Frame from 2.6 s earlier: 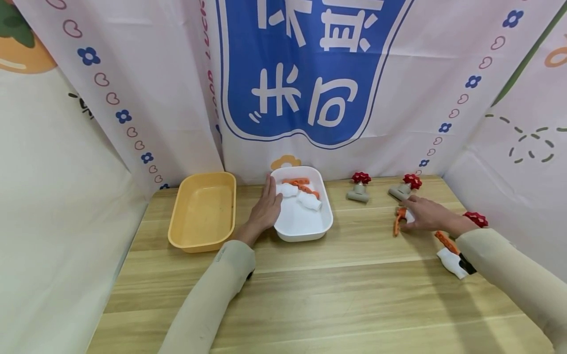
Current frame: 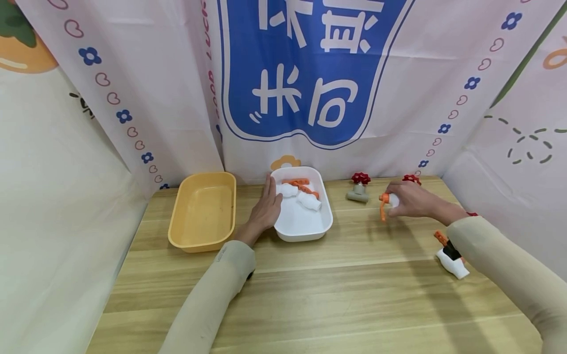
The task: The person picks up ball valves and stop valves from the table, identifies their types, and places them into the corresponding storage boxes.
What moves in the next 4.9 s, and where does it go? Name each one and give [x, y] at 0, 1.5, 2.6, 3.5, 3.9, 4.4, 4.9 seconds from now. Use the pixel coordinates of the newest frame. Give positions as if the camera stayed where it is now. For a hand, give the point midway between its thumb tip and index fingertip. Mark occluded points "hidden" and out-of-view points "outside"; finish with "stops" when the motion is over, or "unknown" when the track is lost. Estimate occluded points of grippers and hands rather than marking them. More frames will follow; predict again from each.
white ball valve with orange handle: [389, 203] [348, 200] [322, 203] [308, 208] [303, 211] [297, 213] [291, 210]
right hand: [377, 205] [336, 199] [311, 203] [297, 209] [292, 212] [288, 215] [289, 208]

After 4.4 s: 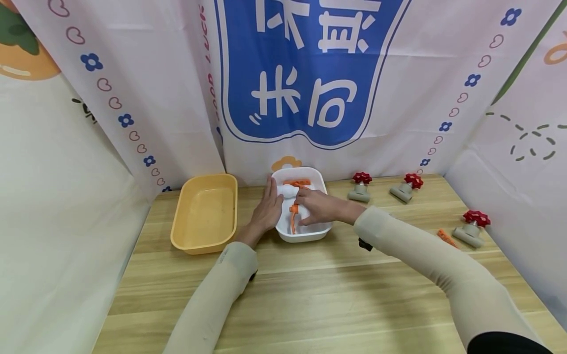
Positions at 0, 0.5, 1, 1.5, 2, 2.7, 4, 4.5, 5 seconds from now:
white ball valve with orange handle: [447, 239] [447, 239] [447, 239] [447, 239] [447, 239] [447, 239] [447, 239] [447, 239] [445, 254]
right hand: [289, 215] [290, 208] [300, 205] [313, 205] [328, 205] [355, 209] [405, 231] [421, 244] [431, 257]

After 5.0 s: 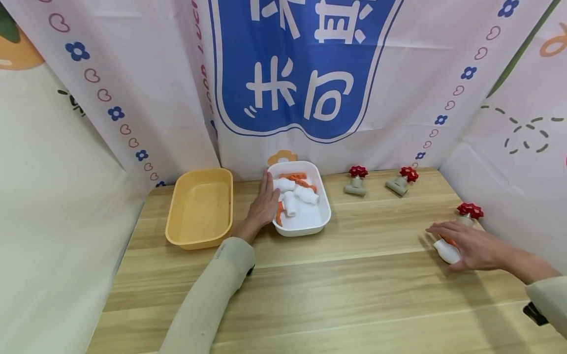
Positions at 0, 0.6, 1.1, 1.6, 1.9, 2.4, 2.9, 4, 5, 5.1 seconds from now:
white ball valve with orange handle: [447, 250] [447, 252] [448, 252] [444, 247] [441, 243] [430, 238] [424, 229] [399, 211] [376, 197] [374, 197]
right hand: [426, 250] [430, 259] [430, 257] [428, 251] [424, 246] [414, 242] [409, 232] [386, 213] [363, 200] [360, 199]

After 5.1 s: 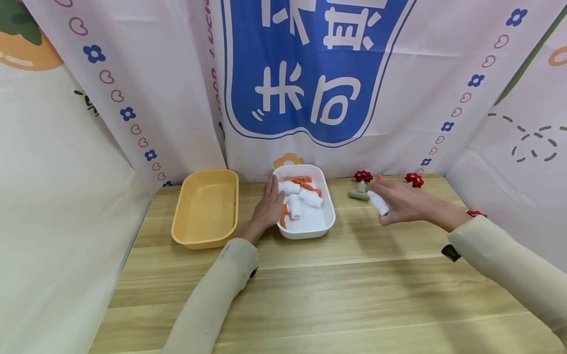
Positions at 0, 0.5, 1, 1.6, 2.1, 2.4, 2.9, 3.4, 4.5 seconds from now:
white ball valve with orange handle: [379, 202] [361, 199] [343, 202] [324, 204] [314, 206] [311, 209] [310, 212] [313, 219] [314, 219]
right hand: [365, 203] [347, 202] [330, 205] [310, 207] [301, 210] [298, 211] [295, 211] [297, 207] [307, 202]

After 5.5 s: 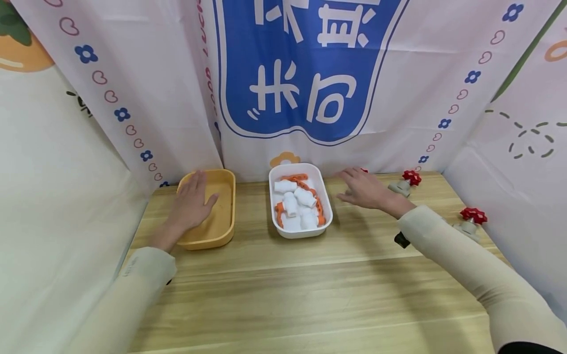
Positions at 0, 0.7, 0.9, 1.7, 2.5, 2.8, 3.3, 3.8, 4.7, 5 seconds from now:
yellow storage box: [206, 208] [206, 208] [206, 208] [207, 208] [221, 207] [226, 206] [238, 205] stops
gray stop valve with red handwheel: [364, 172] [364, 172] [364, 172] [356, 185] [357, 185] [358, 184] [358, 183] [364, 185] [358, 176] [353, 173]
left hand: [204, 182] [186, 191] [184, 193] [186, 194] [198, 190] [203, 190] [213, 188] stops
right hand: [328, 186] [340, 184] [342, 185] [344, 189] [340, 192] [340, 191] [341, 191] [346, 194] [341, 186] [335, 183]

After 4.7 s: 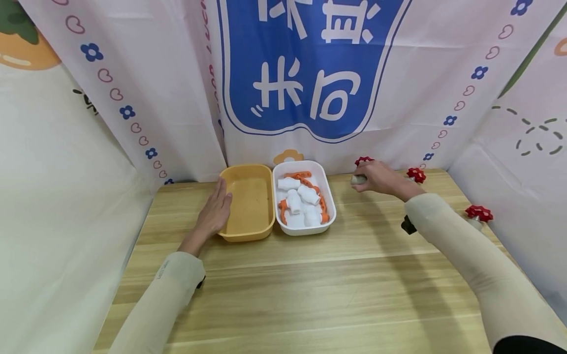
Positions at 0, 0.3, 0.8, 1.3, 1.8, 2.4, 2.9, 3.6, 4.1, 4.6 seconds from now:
gray stop valve with red handwheel: [361, 173] [356, 169] [337, 165] [315, 162] [287, 165] [264, 172] [251, 178] [251, 188] [251, 187] [253, 193]
right hand: [345, 184] [339, 181] [321, 179] [300, 177] [274, 179] [255, 185] [240, 192] [243, 196] [245, 195] [241, 190]

